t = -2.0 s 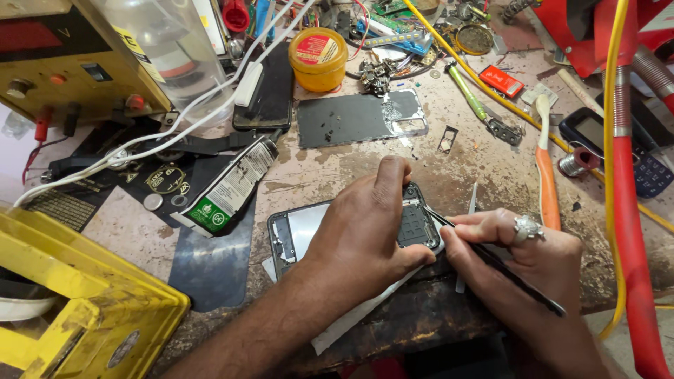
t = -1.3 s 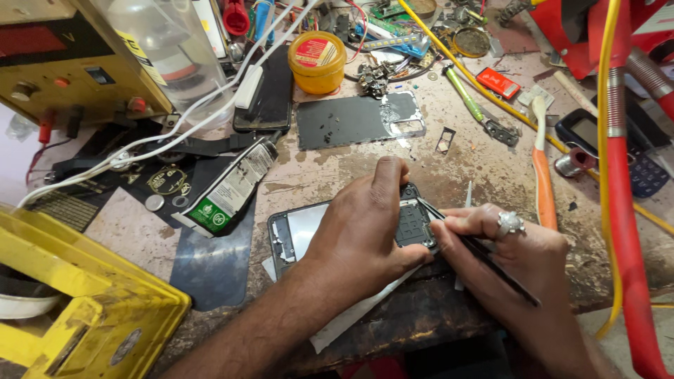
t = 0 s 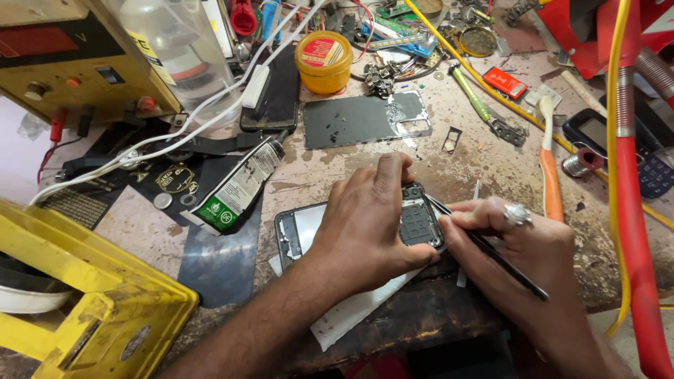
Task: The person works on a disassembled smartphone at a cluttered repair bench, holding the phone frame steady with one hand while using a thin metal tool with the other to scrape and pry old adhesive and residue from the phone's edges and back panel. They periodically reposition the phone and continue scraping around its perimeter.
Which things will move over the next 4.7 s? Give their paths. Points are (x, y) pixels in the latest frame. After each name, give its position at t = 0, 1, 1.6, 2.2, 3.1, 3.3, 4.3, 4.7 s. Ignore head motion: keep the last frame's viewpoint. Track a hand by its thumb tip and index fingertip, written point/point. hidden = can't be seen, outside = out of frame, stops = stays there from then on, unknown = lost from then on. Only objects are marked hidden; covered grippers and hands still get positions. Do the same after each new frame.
black tweezers: (488, 249) (469, 225) (458, 241) (461, 243) (560, 171) (502, 176) (494, 181) (494, 181)
flat silver metal pry tool: (475, 194) (475, 194) (475, 194) (475, 194) (475, 194) (475, 194) (508, 273) (539, 240)
left hand: (431, 255)/(406, 165) (428, 253)/(402, 159) (430, 252)/(395, 144) (426, 252)/(394, 157) (426, 181)/(406, 182) (393, 165)/(383, 163) (422, 270)/(388, 182) (423, 271)/(377, 172)
right hand: (448, 223)/(454, 216) (433, 215)/(437, 203) (427, 218)/(439, 208) (431, 219)/(444, 213) (527, 193)/(528, 190) (491, 199)/(515, 164) (541, 372)/(520, 331) (531, 251)/(586, 218)

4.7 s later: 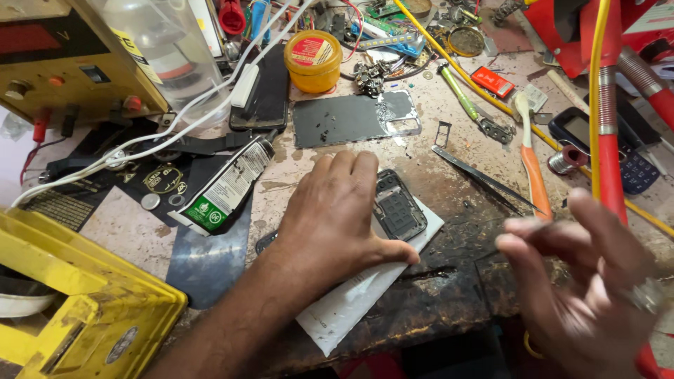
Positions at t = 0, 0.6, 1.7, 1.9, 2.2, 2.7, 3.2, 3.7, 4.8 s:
opened smartphone frame: (345, 226) (351, 235) (351, 238) (351, 238) (351, 239) (350, 237) (352, 239) (350, 237) (348, 244)
flat silver metal pry tool: (527, 236) (530, 258) (487, 239) (485, 237) (481, 235) (482, 217) (471, 225) (507, 187) (489, 234)
left hand: (415, 269)/(369, 171) (416, 285)/(382, 184) (420, 269)/(401, 165) (421, 268)/(404, 169) (422, 271)/(410, 189) (419, 270)/(405, 182) (418, 271)/(407, 189) (423, 210)/(397, 180) (428, 265)/(376, 187)
right hand: (520, 247)/(572, 214) (467, 245)/(466, 226) (442, 224)/(448, 219) (439, 221)/(448, 216) (437, 219)/(444, 213) (434, 209)/(438, 203) (432, 210)/(434, 201) (461, 182)/(467, 176) (438, 217)/(438, 210)

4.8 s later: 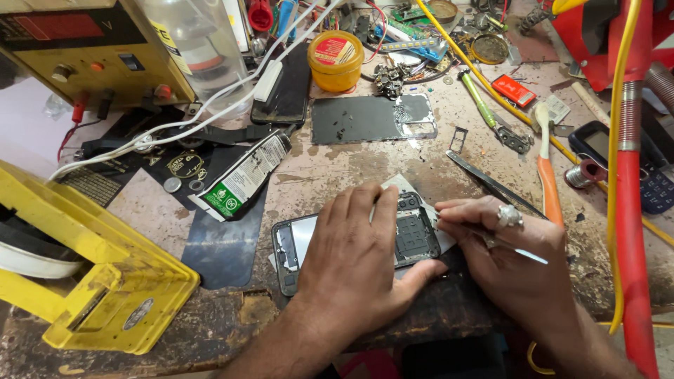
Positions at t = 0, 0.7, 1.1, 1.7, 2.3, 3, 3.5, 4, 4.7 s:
opened smartphone frame: (356, 241) (356, 239) (356, 236) (350, 231) stops
flat silver metal pry tool: (499, 243) (476, 228) (493, 182) (446, 168) (429, 174) (450, 141) (455, 154) (455, 156) (470, 139)
left hand: (434, 269)/(388, 188) (426, 278)/(396, 194) (430, 277)/(386, 186) (426, 287)/(381, 193) stops
right hand: (447, 223)/(448, 215) (437, 223)/(443, 210) (448, 193)/(451, 191) (421, 193)/(413, 195) (417, 185)/(420, 177) (425, 179)/(426, 175) (432, 192)/(434, 189) (434, 190)/(431, 185) (438, 173)/(437, 168)

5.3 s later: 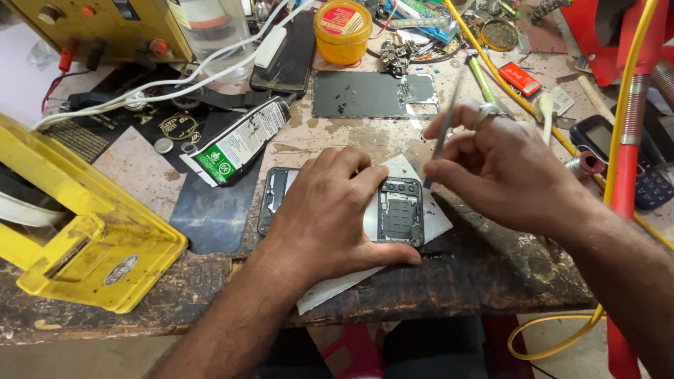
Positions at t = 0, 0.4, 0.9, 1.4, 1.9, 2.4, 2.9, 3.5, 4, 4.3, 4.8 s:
flat silver metal pry tool: (444, 126) (426, 139) (423, 138) (440, 134) (433, 153) (459, 143) (458, 152) (465, 180) (469, 174) (465, 191) (465, 168)
left hand: (416, 268)/(380, 169) (414, 269)/(379, 170) (413, 266)/(379, 170) (414, 266)/(381, 171) (417, 267)/(378, 169) (413, 254)/(388, 167) (412, 248)/(390, 166) (413, 252)/(389, 171) stops
right hand: (434, 171)/(434, 149) (420, 186)/(420, 163) (416, 182)/(415, 156) (425, 186)/(422, 164) (426, 199)/(424, 179) (431, 187)/(429, 174) (432, 191)/(434, 178) (440, 197)/(434, 191) (439, 197)/(436, 189) (433, 204)/(434, 196) (438, 202)/(439, 196)

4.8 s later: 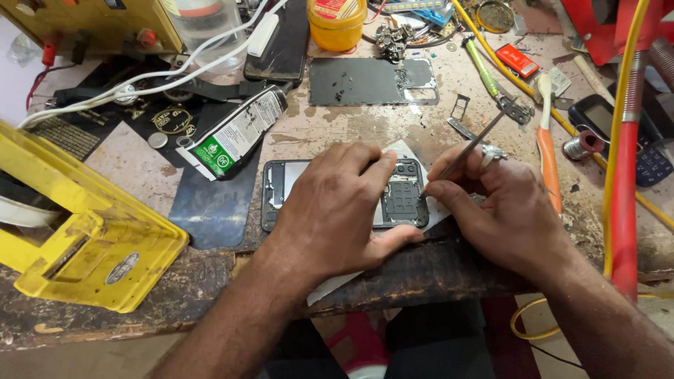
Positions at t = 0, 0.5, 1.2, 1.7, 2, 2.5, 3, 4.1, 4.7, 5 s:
flat silver metal pry tool: (463, 154) (455, 139) (459, 148) (455, 155) (461, 149) (470, 165) (478, 168) (469, 172) (469, 166) (471, 175)
right hand: (438, 189)/(438, 183) (428, 179)/(425, 171) (432, 201)/(429, 190) (434, 210)/(432, 200) (441, 197)/(438, 187) (440, 204)/(439, 193) (441, 204)/(443, 190) (431, 216)/(432, 204) stops

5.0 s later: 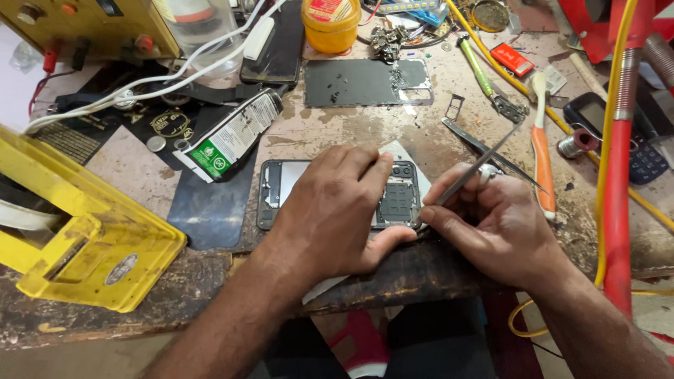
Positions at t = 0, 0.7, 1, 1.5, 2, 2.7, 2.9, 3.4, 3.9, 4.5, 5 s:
opened smartphone frame: (340, 196) (343, 190) (345, 188) (371, 180) (387, 168) stops
flat silver metal pry tool: (469, 174) (515, 196) (505, 211) (495, 262) (472, 279) (469, 292) (466, 296) (480, 286) (481, 282) (465, 292) (460, 293)
white paper sheet: (324, 285) (327, 265) (334, 239) stops
left hand: (405, 241)/(381, 156) (396, 264)/(404, 121) (397, 266)/(393, 131) (380, 217)/(339, 127) (388, 201)/(351, 95) (397, 213)/(354, 102) stops
right hand: (426, 212)/(430, 202) (459, 228)/(466, 215) (462, 220)/(459, 214) (450, 261)/(453, 245) (437, 267)/(432, 252) (435, 270)/(417, 255) (430, 262)/(417, 249) (437, 262)/(426, 251) (442, 260)/(427, 252) (428, 255)/(412, 249) (430, 253)/(411, 244)

